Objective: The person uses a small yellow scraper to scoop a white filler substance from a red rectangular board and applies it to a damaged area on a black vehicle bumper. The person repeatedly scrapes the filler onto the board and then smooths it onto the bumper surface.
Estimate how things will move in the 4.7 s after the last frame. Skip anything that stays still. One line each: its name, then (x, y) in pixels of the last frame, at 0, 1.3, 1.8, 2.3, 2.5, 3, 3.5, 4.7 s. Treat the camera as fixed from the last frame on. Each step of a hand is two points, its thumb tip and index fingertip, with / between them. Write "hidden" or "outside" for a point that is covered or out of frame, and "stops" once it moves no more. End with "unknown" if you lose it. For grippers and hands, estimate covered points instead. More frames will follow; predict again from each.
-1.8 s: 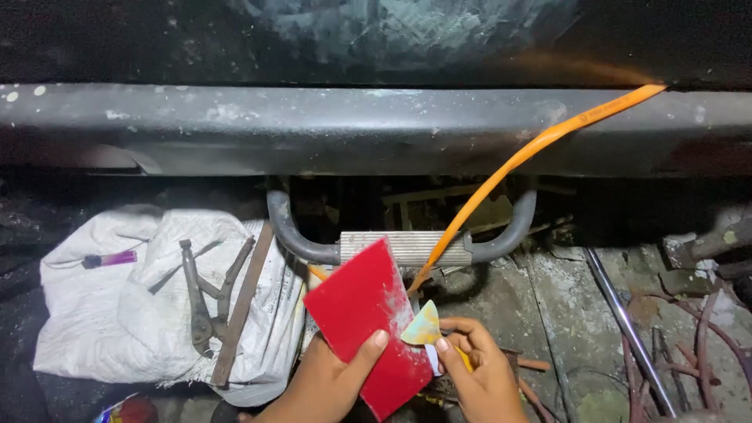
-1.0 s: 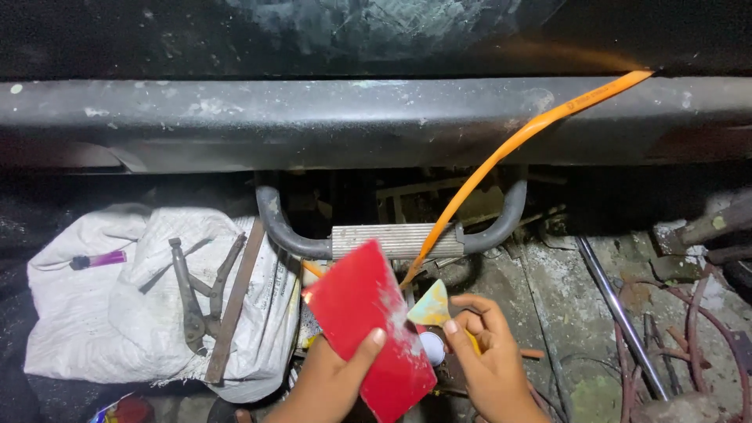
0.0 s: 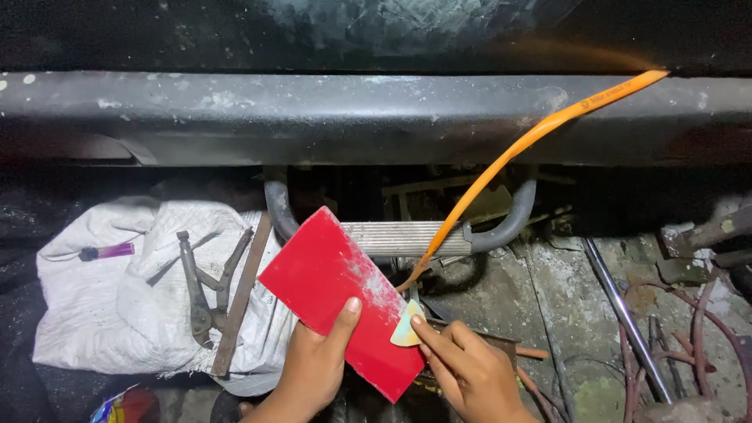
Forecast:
red rectangular board: (342, 301) (366, 317) (370, 320) (370, 326) (372, 328) (356, 304) (357, 315) (381, 337)
small yellow scraper: (410, 327) (405, 326) (406, 324) (406, 324) (406, 323) (427, 309) (408, 322) (422, 318)
left hand: (355, 304)/(359, 296) (379, 324)/(381, 311) (379, 327)/(383, 317) (382, 332)/(383, 319) (381, 335)/(385, 323) (348, 297)/(361, 303) (354, 307)/(368, 315) (378, 328)/(392, 330)
right hand: (429, 352)/(418, 318) (422, 347)/(414, 311) (423, 348)/(413, 313) (423, 348)/(415, 314) (424, 346)/(415, 313) (449, 336)/(440, 299) (429, 344)/(418, 311) (439, 340)/(426, 309)

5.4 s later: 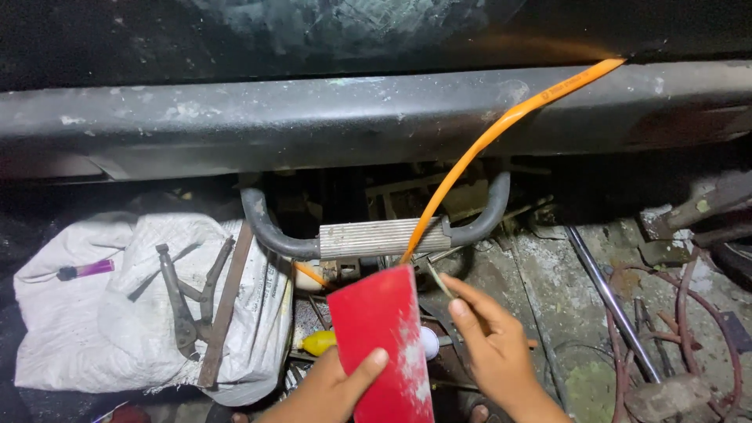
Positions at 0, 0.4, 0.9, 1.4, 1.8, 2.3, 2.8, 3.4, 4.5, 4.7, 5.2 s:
red rectangular board: (382, 350) (370, 345) (335, 303) (321, 303) (354, 333) (375, 329) (324, 300) (378, 325) (298, 218) (294, 208) (295, 203)
small yellow scraper: (441, 282) (410, 308) (415, 308) (388, 324) (387, 324) (422, 295) (391, 320) (405, 303) (363, 124) (341, 35) (378, 30)
left hand: (384, 351)/(402, 347) (370, 338)/(389, 333) (331, 299)/(348, 305) (324, 298)/(338, 299) (361, 329)/(376, 330) (382, 333)/(398, 350) (328, 299)/(341, 298) (389, 341)/(403, 358) (286, 220)/(295, 199) (279, 209)/(286, 186) (282, 205)/(290, 188)
right hand: (454, 305)/(443, 277) (426, 331)/(415, 299) (433, 335)/(424, 298) (407, 348)/(396, 314) (409, 349)/(396, 314) (437, 323)/(432, 284) (411, 349)/(399, 307) (421, 329)/(412, 292) (384, 142)/(386, 136) (376, 72)/(338, 42) (433, 62)/(378, 31)

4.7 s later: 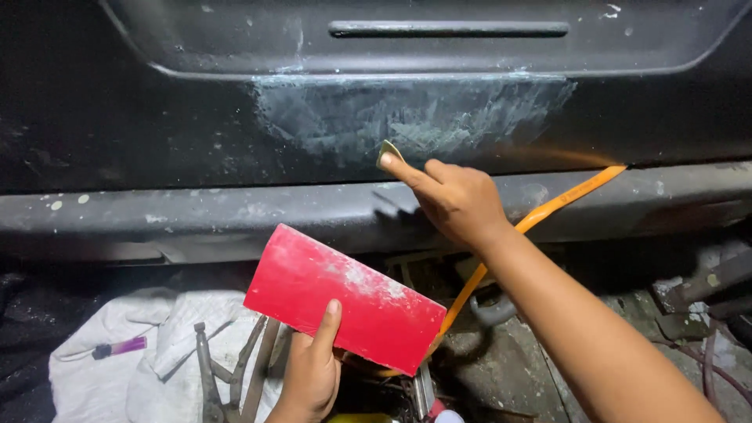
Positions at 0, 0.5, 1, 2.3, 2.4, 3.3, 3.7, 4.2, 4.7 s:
red rectangular board: (343, 300) (342, 294) (342, 315) (376, 372) (375, 374) (396, 410) (398, 415) (403, 419) outside
small yellow scraper: (391, 155) (417, 146) (489, 176) (446, 400) (446, 396) (438, 408) (435, 406) (434, 404) (440, 376)
left hand: (333, 303)/(334, 277) (334, 297)/(336, 277) (335, 318)/(351, 313) (379, 373)/(388, 368) (379, 377)/(386, 364) (412, 417)/(419, 410) outside/(421, 413) outside outside
right hand: (418, 182)/(390, 162) (463, 170)/(418, 148) (503, 199)/(489, 178) outside/(452, 388) outside/(450, 388) outside/(441, 399) outside/(439, 398) outside/(438, 398) (458, 409)/(445, 376)

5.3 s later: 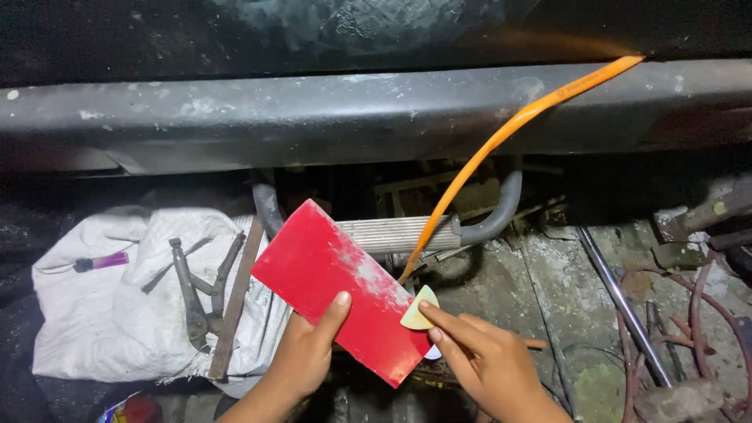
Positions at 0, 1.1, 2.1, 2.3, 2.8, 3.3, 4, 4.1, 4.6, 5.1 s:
red rectangular board: (341, 291) (339, 298) (394, 355) (381, 334) (375, 306) (386, 297) (302, 277) (303, 274) (377, 322) (354, 309)
small yellow scraper: (421, 311) (415, 318) (410, 293) (437, 282) (403, 316) (457, 279) (421, 308) (425, 305) (423, 299) (399, 314)
left hand: (344, 296)/(352, 282) (350, 299)/(349, 282) (403, 365)/(407, 360) (391, 341)/(396, 337) (377, 326)/(379, 322) (374, 334)/(372, 339) (311, 281)/(317, 270) (323, 291)/(326, 284) (354, 353)/(389, 306) (364, 313)/(368, 324)
right hand: (439, 337)/(427, 301) (433, 345)/(420, 310) (419, 320)/(415, 288) (439, 306)/(434, 275) (412, 327)/(399, 332) (470, 300)/(454, 277) (445, 331)/(427, 304) (445, 317)/(430, 299) (442, 317)/(423, 300) (424, 345)/(401, 316)

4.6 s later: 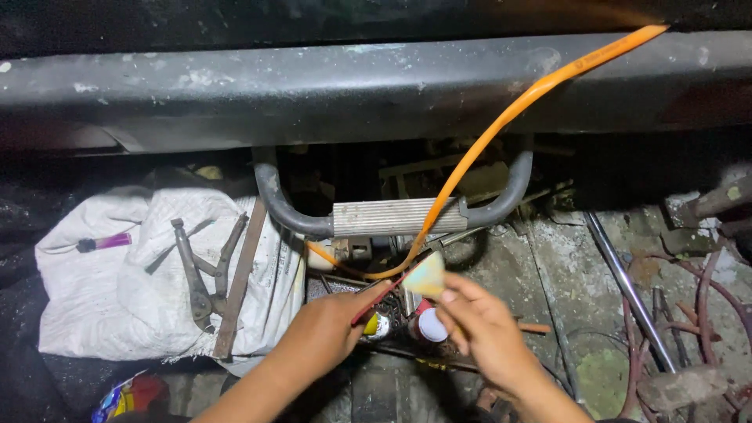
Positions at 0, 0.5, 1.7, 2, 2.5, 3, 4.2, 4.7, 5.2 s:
red rectangular board: (378, 301) (355, 286) (374, 300) (339, 267) (357, 277) (379, 293) (399, 281) (366, 302) (330, 264)
small yellow scraper: (427, 278) (401, 293) (415, 281) (406, 292) (414, 292) (428, 269) (402, 301) (413, 277) (431, 279)
left hand: (355, 331)/(391, 284) (366, 290)/(370, 302) (381, 295)/(389, 298) (348, 269)/(356, 274) (372, 299)/(373, 266) (370, 317)/(367, 324) (378, 320)/(398, 279) (372, 292)/(378, 293) (342, 274)/(347, 274)
right hand: (445, 296)/(426, 279) (426, 324)/(404, 294) (433, 313)/(421, 280) (431, 321)/(410, 292) (431, 307)/(423, 287) (447, 288)/(434, 267) (417, 308)/(401, 300) (434, 307)/(420, 275) (450, 300)/(443, 273)

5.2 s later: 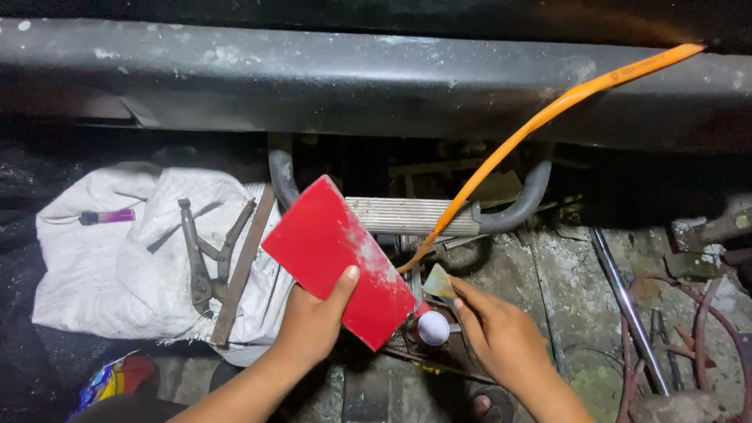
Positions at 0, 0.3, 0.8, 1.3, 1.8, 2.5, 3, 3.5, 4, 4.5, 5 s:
red rectangular board: (340, 261) (392, 306) (375, 300) (336, 252) (390, 281) (375, 297) (354, 267) (410, 272) (380, 311) (382, 315) (371, 294)
small yellow scraper: (439, 283) (417, 301) (442, 271) (426, 307) (407, 295) (408, 290) (424, 293) (455, 268) (434, 273) (423, 307) (452, 299)
left hand: (352, 272)/(356, 273) (387, 326)/(404, 278) (383, 297)/(381, 311) (344, 254)/(347, 253) (388, 304)/(388, 279) (387, 299)/(386, 314) (372, 282)/(369, 274) (369, 326)/(395, 280) (382, 293)/(387, 283) (383, 306)/(395, 291) (357, 277)/(365, 255)
right hand: (458, 307)/(452, 279) (423, 308)/(405, 295) (457, 297)/(449, 265) (453, 331)/(433, 305) (421, 309)/(402, 298) (427, 318)/(419, 289) (439, 310)/(431, 291) (469, 295)/(461, 273) (448, 298)/(435, 281) (435, 307)/(424, 326) (468, 307)/(463, 303)

